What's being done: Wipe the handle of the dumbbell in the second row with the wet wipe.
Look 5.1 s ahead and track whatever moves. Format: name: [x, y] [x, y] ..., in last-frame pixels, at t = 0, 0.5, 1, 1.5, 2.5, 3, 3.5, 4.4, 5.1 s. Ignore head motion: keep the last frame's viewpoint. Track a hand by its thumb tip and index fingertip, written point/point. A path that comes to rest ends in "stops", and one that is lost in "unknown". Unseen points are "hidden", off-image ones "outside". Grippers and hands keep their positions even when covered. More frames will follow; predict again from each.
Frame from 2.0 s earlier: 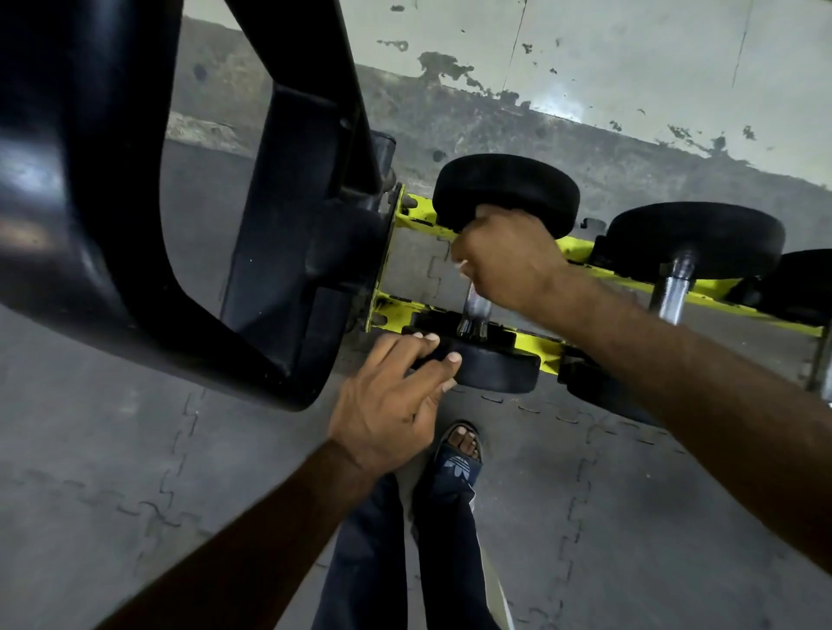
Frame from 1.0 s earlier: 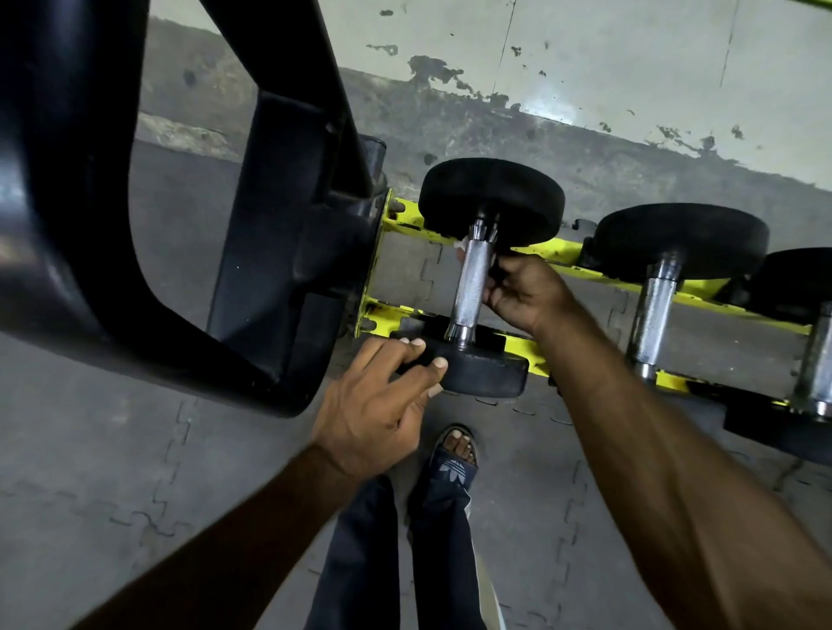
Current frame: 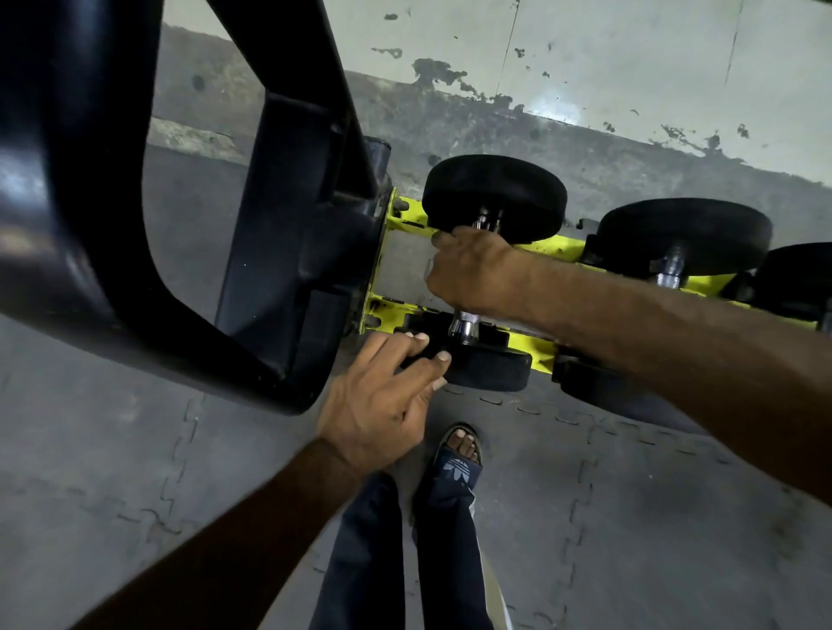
white wet wipe: [485, 246] [492, 268] [488, 318] [525, 327] [628, 351] [705, 361] [707, 360] hidden [656, 355]
left hand: [431, 375]/[438, 354] [432, 374]/[437, 358] [429, 374]/[435, 359] [432, 375]/[437, 358] [617, 386]/[597, 311] [710, 381]/[692, 347] [670, 370]/[693, 352] [649, 411]/[639, 390] [647, 407]/[643, 393]
right hand: [459, 291]/[450, 286] [490, 268]/[490, 261] [482, 331]/[481, 312] [444, 307]/[435, 302] [641, 362]/[637, 345] [711, 364]/[701, 345] [703, 377]/[706, 346] [644, 355]/[641, 361] [651, 368]/[655, 359]

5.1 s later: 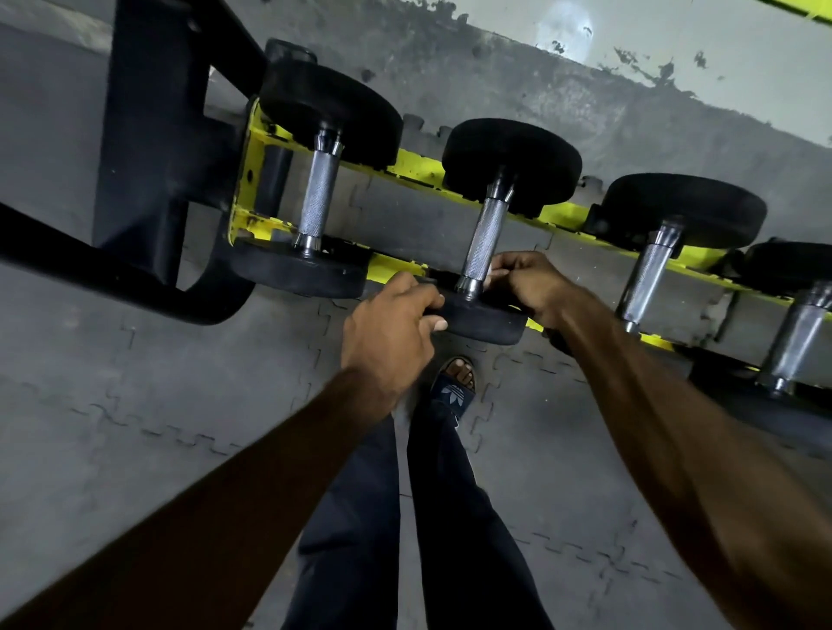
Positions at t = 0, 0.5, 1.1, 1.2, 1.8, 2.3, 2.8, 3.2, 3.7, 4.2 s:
white wet wipe: [489, 277] [492, 281] [498, 249] [499, 228] [466, 262] [461, 241] [465, 275] [492, 269] [504, 242] [495, 264]
left hand: [438, 315]/[437, 303] [436, 316]/[437, 302] [436, 316]/[454, 301] [436, 318]/[454, 302] [433, 319]/[452, 307] stops
right hand: [486, 290]/[483, 280] [488, 299]/[494, 288] [494, 257]/[501, 242] [499, 233]/[502, 227] [489, 285]/[471, 269] [484, 235]/[471, 224] [489, 281]/[481, 271] [491, 282]/[496, 272] [503, 248]/[505, 232] [501, 266]/[494, 254]

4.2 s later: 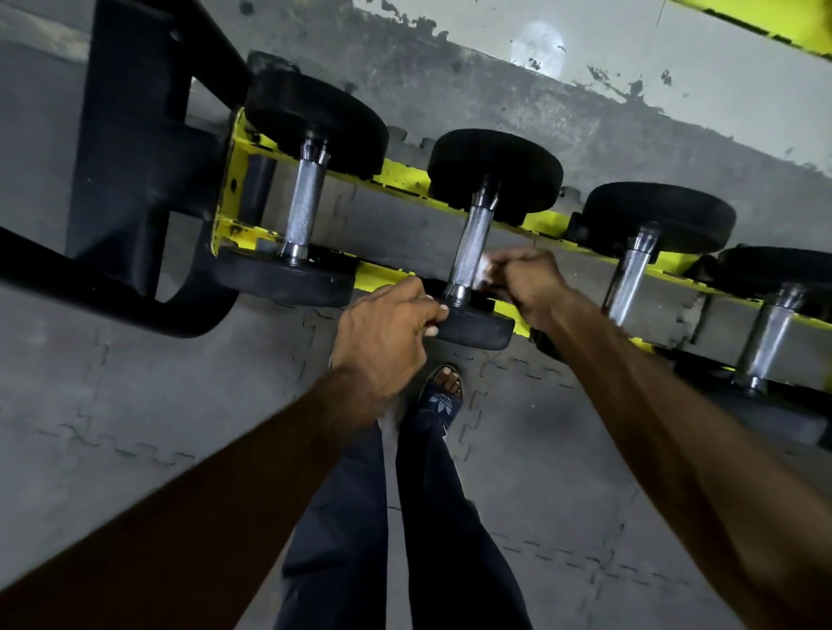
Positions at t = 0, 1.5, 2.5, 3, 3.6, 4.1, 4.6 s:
white wet wipe: [482, 270] [484, 261] [466, 215] [465, 211] [463, 207] [470, 188] [482, 200]
right hand: [488, 273]/[481, 260] [482, 270]/[490, 258] [480, 235]/[469, 221] [458, 250]/[451, 251] [490, 219]/[473, 206] [477, 227]/[467, 202] [475, 229]/[463, 224]

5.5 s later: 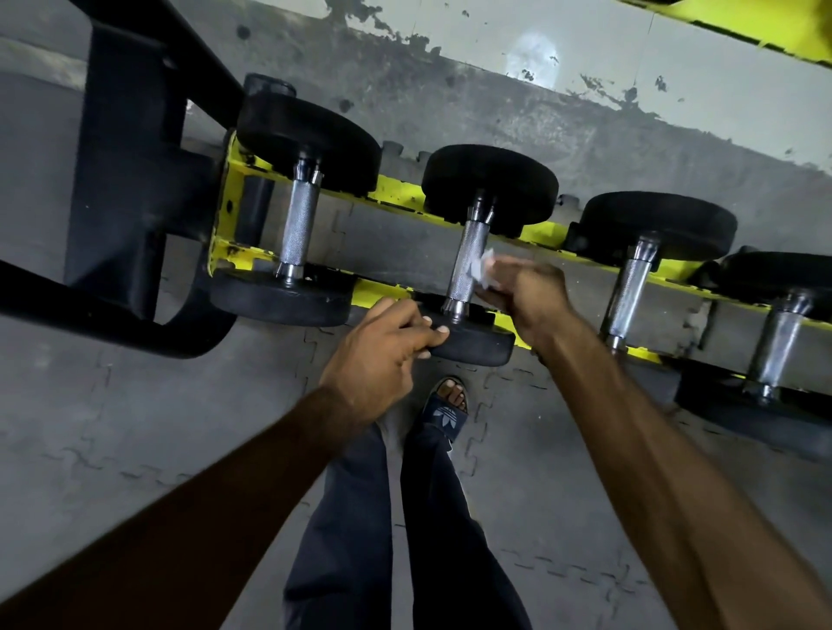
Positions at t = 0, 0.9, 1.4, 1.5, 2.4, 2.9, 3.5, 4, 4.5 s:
white wet wipe: [482, 269] [483, 268] [479, 283] [480, 274] [475, 292] [454, 253] [443, 283] [488, 265] [477, 298]
right hand: [481, 268]/[482, 265] [485, 263]/[490, 257] [475, 292]/[477, 267] [477, 278]/[484, 259] [472, 298]/[470, 287] [470, 255]/[452, 242] [468, 290]/[452, 281] [482, 257]/[473, 258] [477, 304]/[472, 286]

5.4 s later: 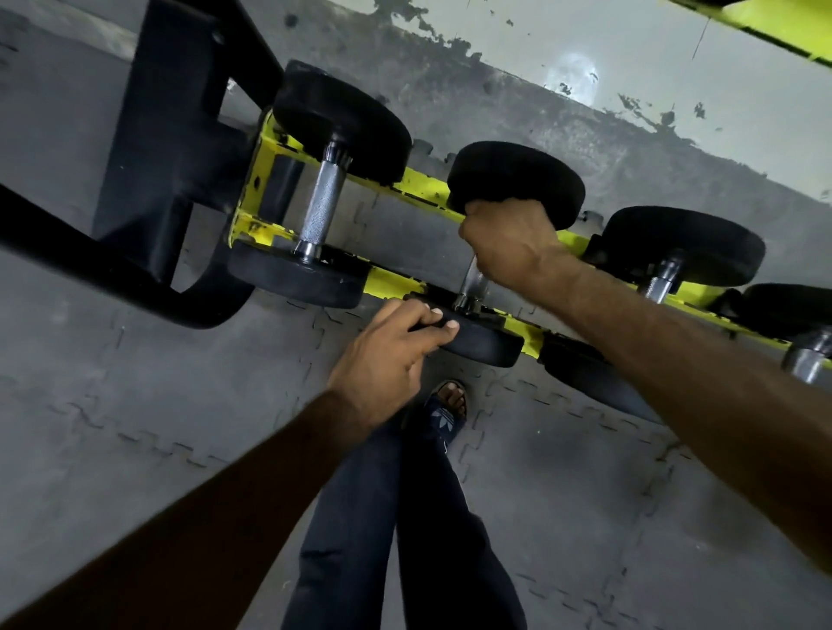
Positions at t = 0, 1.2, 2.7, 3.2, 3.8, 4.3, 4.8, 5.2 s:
white wet wipe: hidden [502, 222] [540, 322] [651, 380] [685, 368] [659, 363] [635, 359] [640, 352]
left hand: [421, 341]/[451, 323] [428, 347]/[451, 325] [491, 358]/[494, 314] [647, 401]/[643, 367] [652, 386]/[654, 366] [628, 393]/[610, 373] [641, 398]/[620, 372] [641, 396]/[620, 370]
right hand: [488, 235]/[478, 232] [498, 225]/[505, 211] [546, 330]/[549, 309] [656, 387]/[668, 373] [689, 375]/[698, 356] [620, 355]/[623, 347] [640, 371]/[641, 361] [628, 355]/[628, 356]

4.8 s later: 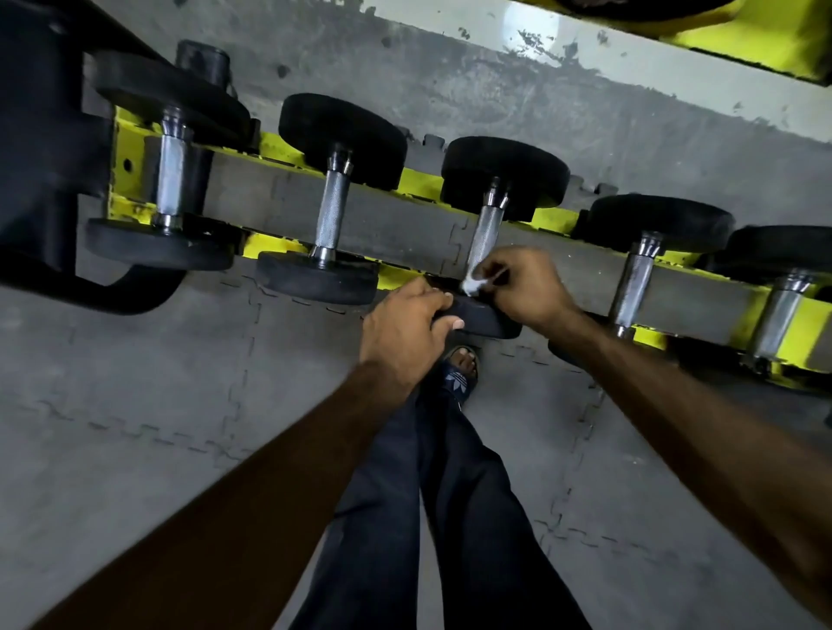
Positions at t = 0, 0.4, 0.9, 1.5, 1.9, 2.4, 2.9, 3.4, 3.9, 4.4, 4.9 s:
white wet wipe: [473, 283] [478, 277] [483, 269] [490, 259] [467, 256] [470, 248] [472, 240] [494, 266] [492, 276] [508, 223] [485, 222]
right hand: [478, 294]/[479, 284] [488, 284]/[482, 283] [478, 289]/[472, 282] [493, 267]/[494, 259] [479, 266]/[471, 252] [463, 260]/[468, 258] [479, 241]/[480, 237] [497, 269]/[499, 262] [493, 276]/[489, 268] [509, 227]/[516, 217] [491, 228]/[484, 218]

